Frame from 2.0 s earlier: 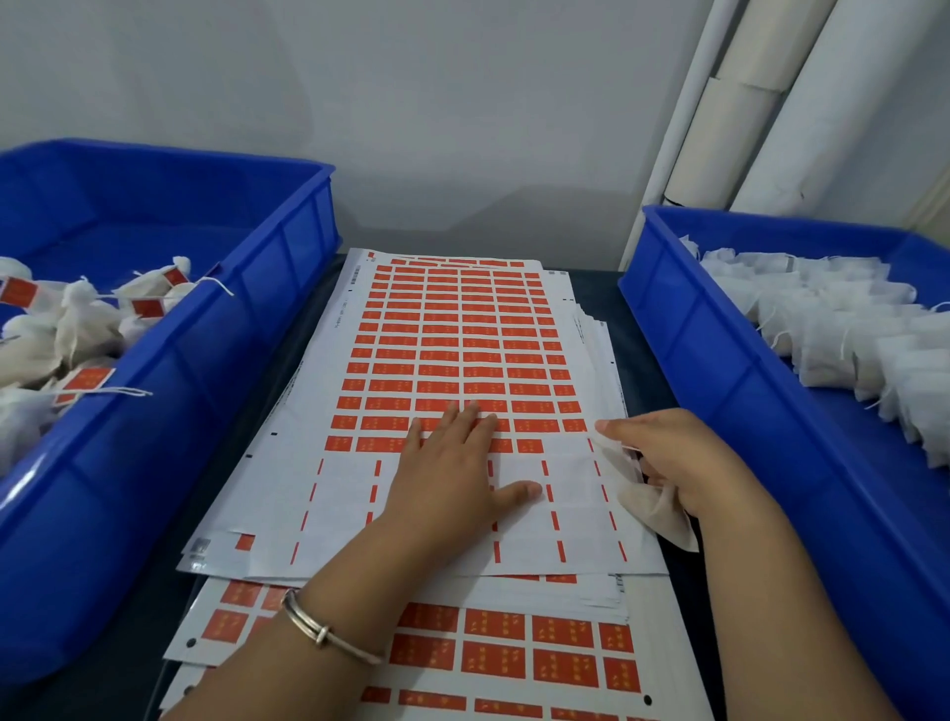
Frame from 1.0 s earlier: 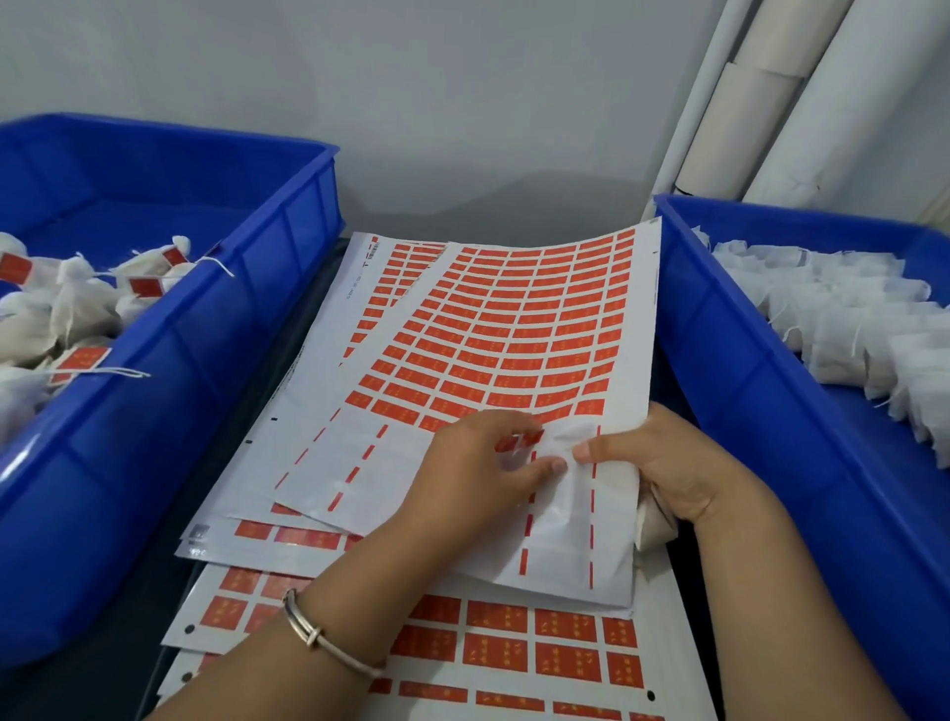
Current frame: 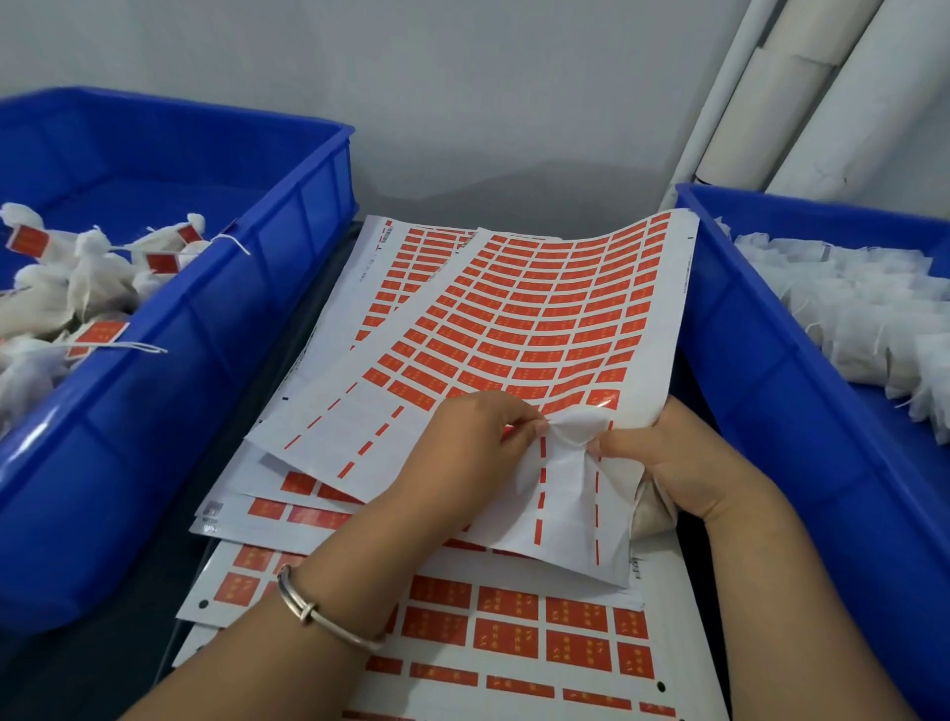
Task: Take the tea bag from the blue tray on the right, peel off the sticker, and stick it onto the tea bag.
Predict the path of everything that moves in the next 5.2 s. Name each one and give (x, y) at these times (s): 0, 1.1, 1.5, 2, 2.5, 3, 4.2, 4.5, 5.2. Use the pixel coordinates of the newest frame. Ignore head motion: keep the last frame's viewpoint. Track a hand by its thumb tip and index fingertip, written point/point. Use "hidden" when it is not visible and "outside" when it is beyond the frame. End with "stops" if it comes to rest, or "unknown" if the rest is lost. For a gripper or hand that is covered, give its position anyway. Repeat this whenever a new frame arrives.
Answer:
white drawstring tea bag: (653, 510) (656, 513) (655, 511) (657, 512) (668, 508) (752, 475) (501, 464) (506, 462) (504, 454)
small red sticker: (531, 427) (528, 431) (526, 423) (527, 425) (503, 411) (479, 398) (529, 388) (533, 389) (547, 395)
left hand: (542, 416)/(548, 404) (543, 424)/(548, 403) (536, 411)/(539, 407) (539, 414)/(544, 413) (490, 387)/(499, 392) (455, 374)/(465, 373) (498, 362)/(523, 374) (502, 367)/(526, 371) (521, 373)/(550, 375)
right hand: (575, 436)/(579, 382) (575, 443)/(579, 386) (576, 447)/(577, 384) (575, 445)/(578, 386) (586, 444)/(578, 399) (748, 344)/(717, 352) (538, 349)/(551, 348) (545, 348)/(559, 347) (553, 347)/(561, 344)

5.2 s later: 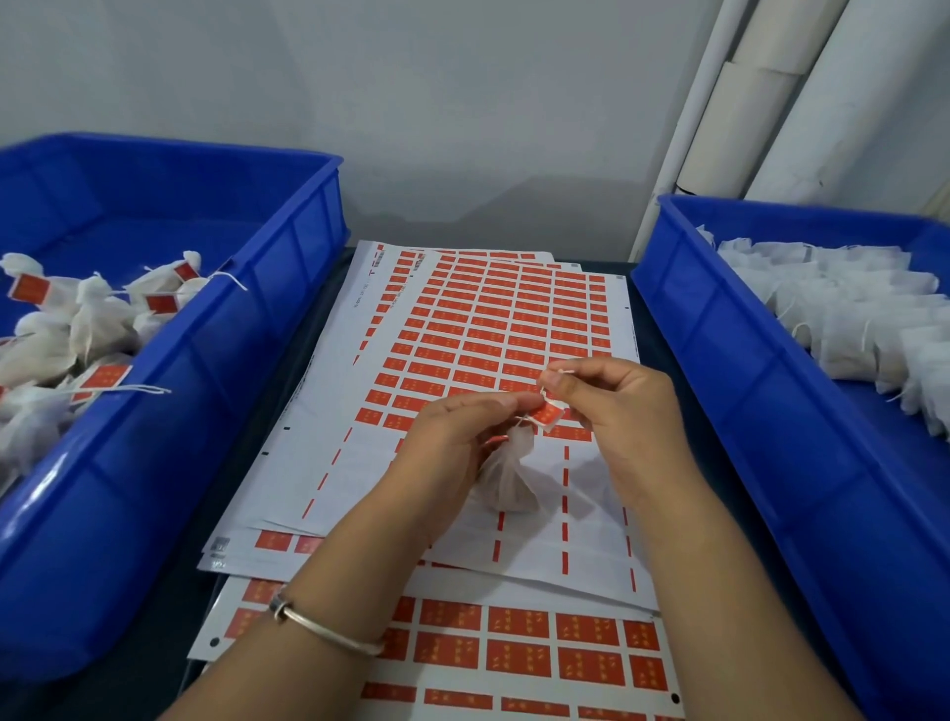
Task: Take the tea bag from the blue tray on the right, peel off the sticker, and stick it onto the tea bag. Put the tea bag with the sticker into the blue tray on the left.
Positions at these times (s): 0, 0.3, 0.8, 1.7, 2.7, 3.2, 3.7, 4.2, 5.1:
white drawstring tea bag: (506, 473) (506, 466) (483, 461) hidden hidden hidden hidden hidden hidden
white drawstring tea bag: hidden hidden hidden hidden (750, 315) (836, 175) (475, 411) (479, 438) (470, 444)
small red sticker: (545, 412) (526, 398) (504, 399) hidden hidden hidden hidden hidden hidden
left hand: (518, 391)/(546, 392) (518, 387)/(543, 386) (496, 387)/(501, 389) (99, 206)/(111, 211) (581, 449)/(533, 404) (541, 448)/(527, 399) (493, 374)/(479, 362) (510, 391)/(505, 383) (481, 369)/(498, 367)
right hand: (548, 364)/(555, 361) (526, 383)/(539, 359) (499, 391)/(524, 351) (426, 405)/(429, 369) (736, 304)/(754, 312) (827, 161)/(839, 164) (470, 394)/(463, 377) (501, 358)/(483, 352) (448, 412)/(451, 383)

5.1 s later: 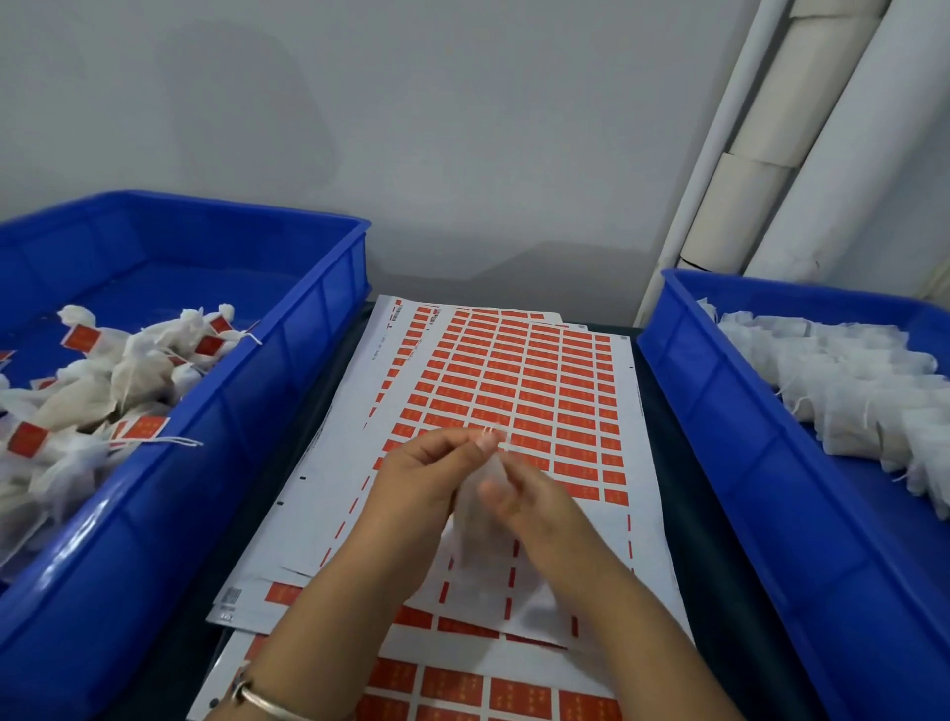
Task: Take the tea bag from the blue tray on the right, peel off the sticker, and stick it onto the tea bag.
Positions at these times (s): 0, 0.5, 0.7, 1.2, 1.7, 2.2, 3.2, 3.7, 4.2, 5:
white drawstring tea bag: (479, 508) (523, 506) (569, 482) (543, 489) (509, 539) (502, 517) (527, 491) (520, 505) (526, 496) (556, 542)
left hand: (493, 437)/(509, 434) (436, 403)/(456, 410) (449, 415)/(464, 421) (532, 487)/(534, 487) (507, 462)/(514, 469) (483, 438)/(486, 448) (521, 473)/(499, 432) (491, 468)/(504, 460) (501, 467)/(498, 462) (492, 458)/(490, 447)
right hand: (460, 477)/(463, 445) (500, 484)/(488, 496) (559, 456)/(548, 453) (519, 464)/(501, 470) (469, 527)/(462, 510) (471, 497)/(469, 506) (516, 459)/(513, 455) (499, 474)/(488, 452) (506, 464)/(496, 460) (543, 453)/(521, 468)

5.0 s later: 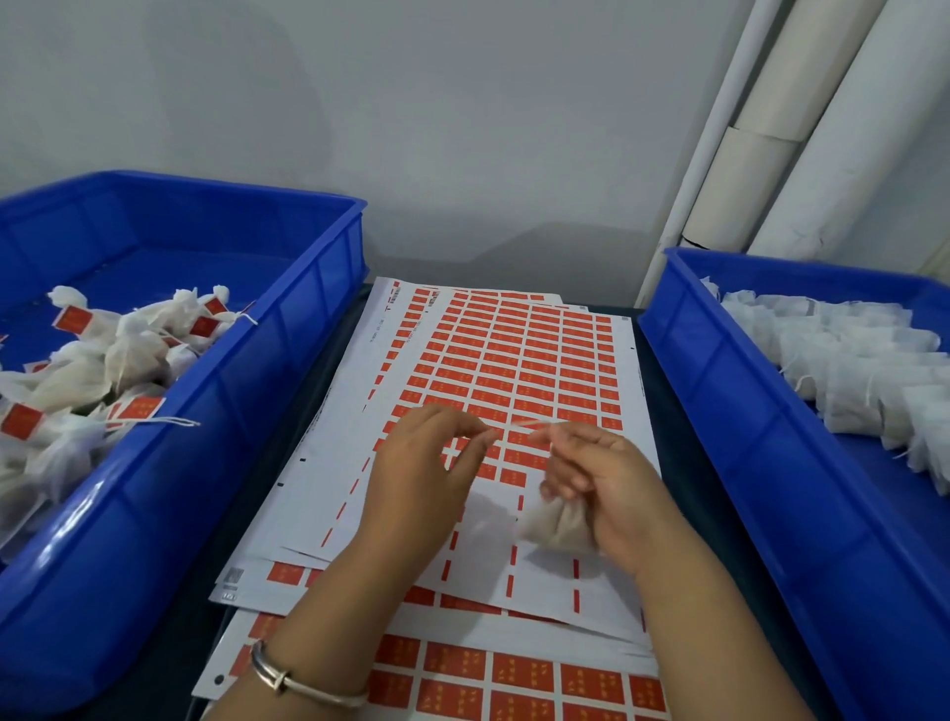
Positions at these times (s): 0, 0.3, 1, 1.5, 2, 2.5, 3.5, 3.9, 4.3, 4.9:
sheet of red stickers: (488, 424) (488, 424) (488, 424) (490, 430) (476, 423) (479, 425) (451, 429) (451, 431) (444, 442) (440, 444)
white drawstring tea bag: (558, 520) (591, 520) (592, 539) (619, 532) (682, 550) (671, 544) (607, 547) (611, 549) (631, 550) (638, 498)
small red sticker: hidden hidden hidden hidden hidden hidden (533, 464) (527, 463) (485, 452) (472, 444)
left hand: (494, 437)/(491, 426) (538, 494)/(502, 426) (533, 490)/(507, 451) (531, 486)/(490, 421) (519, 478)/(469, 418) (525, 480)/(476, 418) (535, 471)/(541, 449) (537, 459)/(538, 451) (457, 433)/(470, 443) (446, 436)/(458, 446)
right hand: (545, 431)/(523, 447) (554, 433)/(551, 451) (517, 488)/(521, 447) (570, 449)/(580, 434) (620, 461)/(635, 480) (601, 454)/(609, 453) (539, 470)/(533, 453) (543, 475)/(538, 460) (557, 480)/(551, 474) (590, 420)/(565, 441)

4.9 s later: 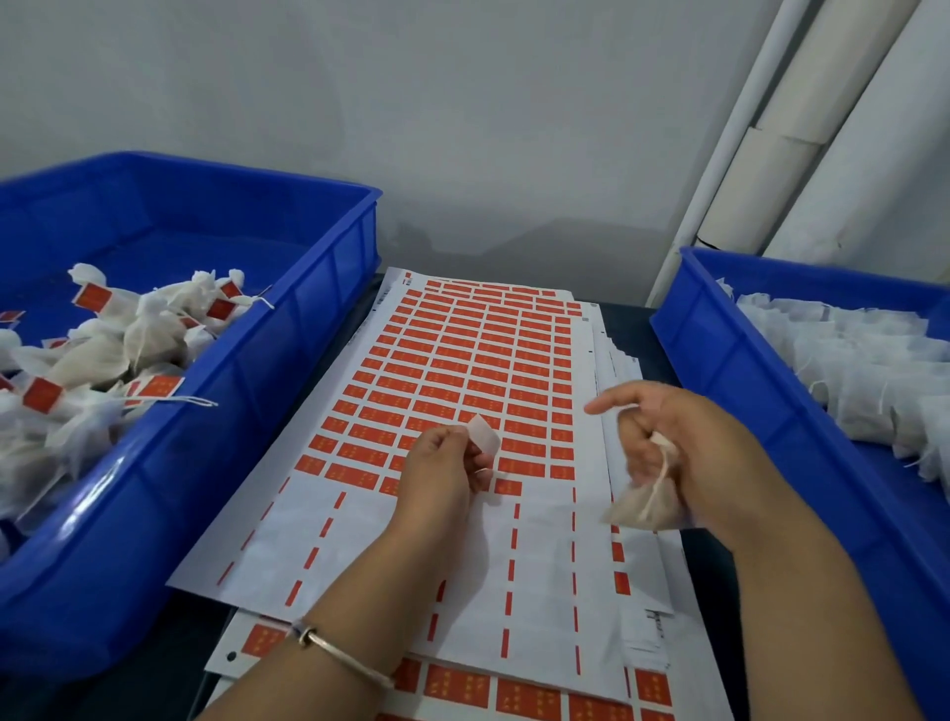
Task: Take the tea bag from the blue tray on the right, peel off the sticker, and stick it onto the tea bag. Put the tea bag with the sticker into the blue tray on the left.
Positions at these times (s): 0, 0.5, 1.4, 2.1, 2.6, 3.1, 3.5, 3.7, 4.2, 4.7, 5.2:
white drawstring tea bag: (650, 495) (551, 508) (522, 503) (540, 510) (544, 515) (546, 527) (533, 524) (522, 518) (505, 502) (271, 236) hidden
small red sticker: (482, 436) (489, 432) (539, 441) (556, 443) (556, 448) (565, 463) (564, 458) (549, 450) (527, 441) (264, 110) hidden
left hand: (456, 427)/(468, 437) (463, 424)/(480, 430) (509, 425)/(527, 427) (526, 445)/(553, 442) (529, 462)/(557, 458) (561, 457)/(581, 472) (551, 449)/(570, 459) (534, 440)/(554, 451) (529, 423)/(532, 433) (255, 98)/(248, 112) (219, 235)/(232, 247)
right hand: (604, 415)/(578, 436) (538, 441)/(537, 412) (535, 404)/(552, 377) (559, 396)/(573, 378) (555, 397)/(567, 377) (558, 402)/(570, 377) (562, 397)/(576, 375) (539, 423)/(560, 380) (526, 437)/(544, 386) (544, 425)/(538, 395) (534, 413)/(531, 401)

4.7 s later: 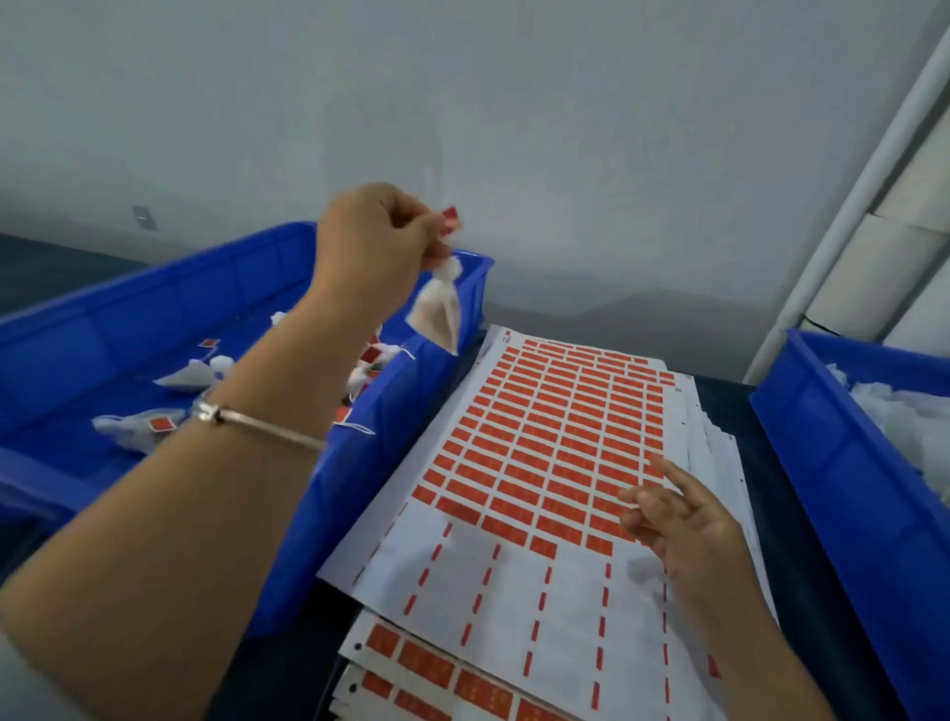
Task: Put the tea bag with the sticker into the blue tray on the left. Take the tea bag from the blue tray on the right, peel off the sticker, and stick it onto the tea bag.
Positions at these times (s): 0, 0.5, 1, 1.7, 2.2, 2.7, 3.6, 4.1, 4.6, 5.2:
white drawstring tea bag: hidden hidden hidden outside (857, 376) (589, 507) (618, 559) (585, 515) (617, 528) (670, 510)
left hand: (442, 213)/(439, 225) (383, 299)/(391, 309) (651, 549)/(643, 519) (665, 562)/(646, 501) (659, 513)/(650, 478) (596, 463)/(586, 463) (638, 522)/(647, 542) (594, 458)/(603, 457) (531, 423)/(533, 432) (644, 518)/(650, 522)
right hand: (644, 491)/(635, 461) (632, 477)/(630, 466) outside/(924, 362) outside (896, 343)/(874, 339) (605, 454)/(600, 455) (698, 465)/(681, 465) (574, 502)/(579, 495) (600, 504)/(587, 503) (642, 481)/(627, 469)

